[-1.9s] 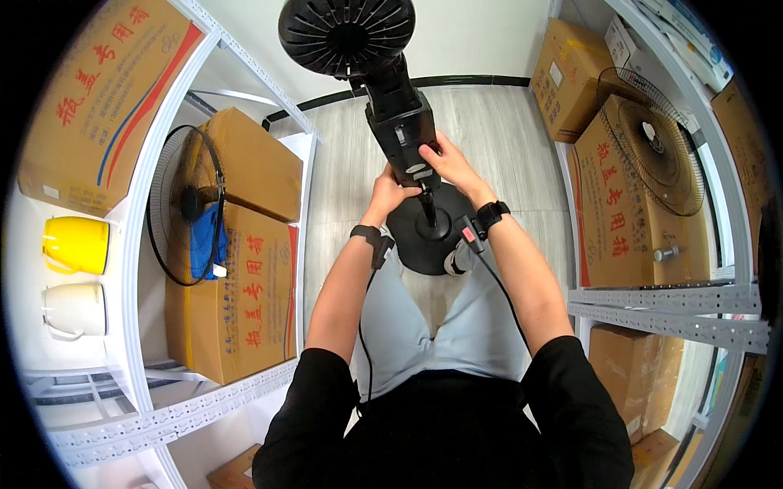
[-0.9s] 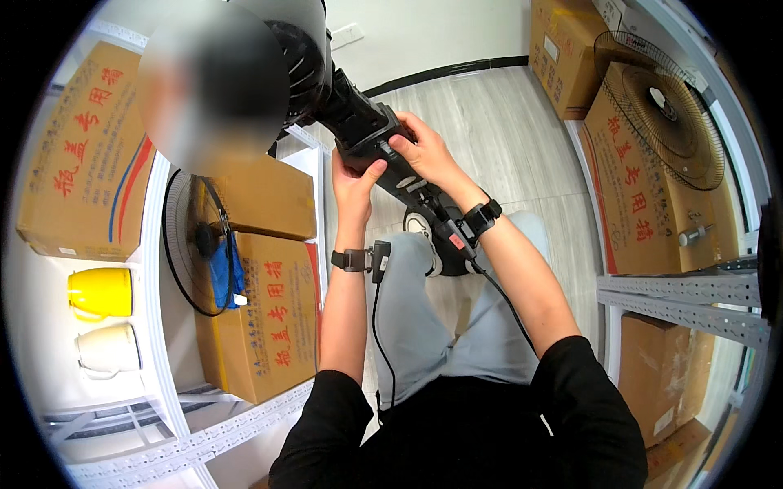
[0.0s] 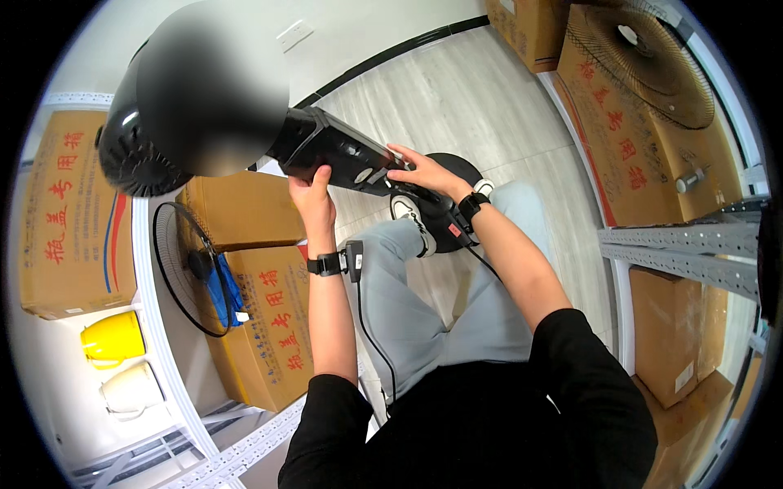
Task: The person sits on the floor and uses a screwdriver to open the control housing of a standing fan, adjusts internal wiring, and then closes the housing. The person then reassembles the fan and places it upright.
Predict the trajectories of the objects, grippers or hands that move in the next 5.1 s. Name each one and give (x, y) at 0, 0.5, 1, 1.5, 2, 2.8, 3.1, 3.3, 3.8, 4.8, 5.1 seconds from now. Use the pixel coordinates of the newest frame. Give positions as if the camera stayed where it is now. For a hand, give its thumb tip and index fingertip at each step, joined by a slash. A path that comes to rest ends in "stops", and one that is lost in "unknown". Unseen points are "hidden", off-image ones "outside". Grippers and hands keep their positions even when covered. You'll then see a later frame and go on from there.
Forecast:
black standing fan: (333, 152) (320, 177) (314, 180) (317, 178) (344, 145) (404, 104) (392, 109) (385, 105) (375, 98) (417, 96) (419, 90)
left hand: (327, 166)/(302, 148) (372, 193)/(357, 181) (376, 196)/(367, 183) (379, 197)/(367, 180) (386, 189)/(368, 172) (393, 175)/(366, 157) (389, 175)/(356, 160) (374, 170)/(335, 151) (348, 157)/(317, 137) (390, 177)/(365, 153) (392, 177)/(365, 153)
right hand: (389, 175)/(388, 147) (389, 179)/(386, 155) (387, 180)/(384, 161) (389, 182)/(385, 160) (380, 173)/(377, 143) (400, 151)/(399, 136) (372, 129)/(368, 102) (364, 114)/(362, 99) (365, 118)/(364, 103) (406, 135)/(408, 124) (411, 147)/(412, 139)

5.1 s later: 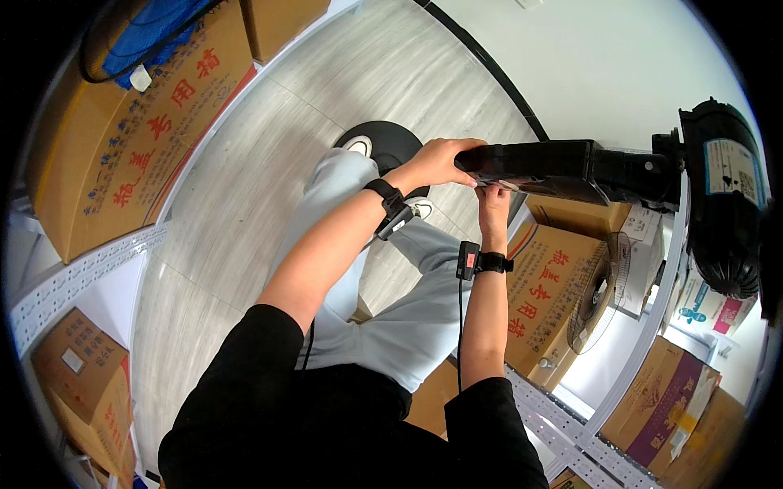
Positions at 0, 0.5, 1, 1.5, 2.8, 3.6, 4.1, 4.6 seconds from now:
left hand: (474, 185)/(485, 144) (476, 187)/(487, 147) (475, 188)/(485, 149) (462, 189)/(476, 147) (455, 178)/(467, 138) (394, 125)/(402, 118) (471, 257)/(481, 253) (457, 253)/(470, 250)
right hand: (496, 182)/(487, 167) (568, 205)/(561, 171) (610, 226)/(604, 170) (614, 219)/(605, 163) (607, 218)/(608, 170) (552, 350)/(553, 353) (545, 359)/(545, 359) (549, 341)/(550, 350)

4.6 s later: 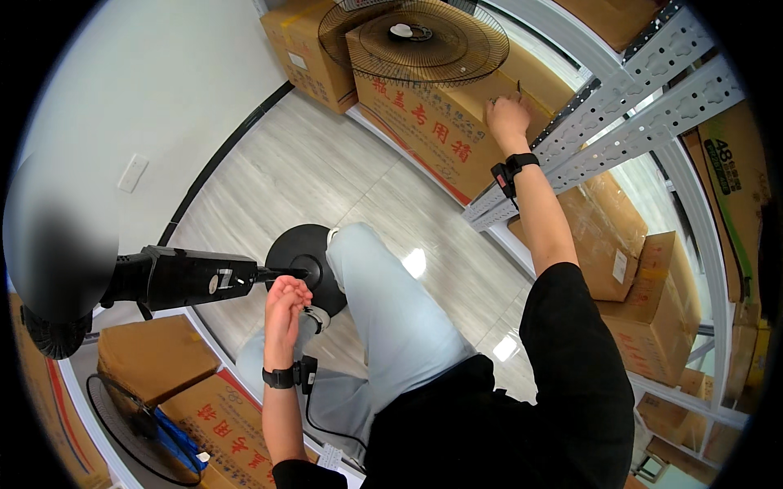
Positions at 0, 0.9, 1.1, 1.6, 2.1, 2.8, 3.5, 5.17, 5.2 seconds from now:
left hand: (299, 297)/(296, 283) (381, 223)/(384, 220) (388, 222)/(394, 221) (392, 220)/(400, 220) (392, 222)/(399, 221) (391, 216)/(403, 216) (360, 212)/(381, 204) (380, 215)/(390, 211) (380, 215)/(390, 210)
right hand: (485, 106)/(503, 102) (496, 95)/(502, 88) (494, 98)/(498, 95) (500, 92)/(503, 94) (512, 74)/(513, 80) (508, 66)/(508, 77) (362, 234)/(366, 228) (395, 214)/(391, 208) (388, 227)/(385, 221)

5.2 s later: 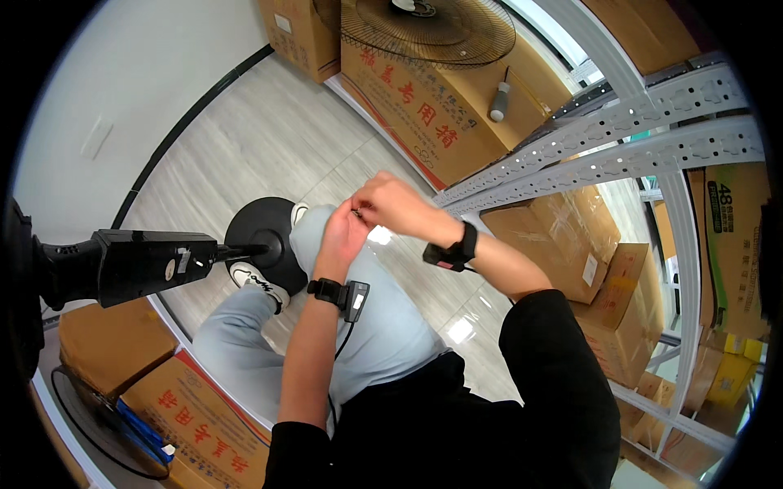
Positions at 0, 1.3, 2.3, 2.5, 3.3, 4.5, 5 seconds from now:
gray-handled screwdriver: (499, 99) (478, 151) (298, 265) (293, 257) (293, 256) (292, 255) (272, 261)
small metal screws: (357, 213) (213, 331) hidden hidden hidden hidden (209, 315)
left hand: (354, 196)/(365, 192) (206, 320)/(215, 319) (183, 335)/(186, 333) (183, 332)/(184, 328) (188, 315)/(191, 310) (190, 313)/(193, 308) (200, 305)/(206, 299)
right hand: (364, 211)/(361, 205) (489, 141)/(493, 123) (297, 250)/(301, 257) (295, 258)/(296, 262) (294, 259)/(298, 266) (290, 260)/(299, 266) (275, 263)/(283, 272)

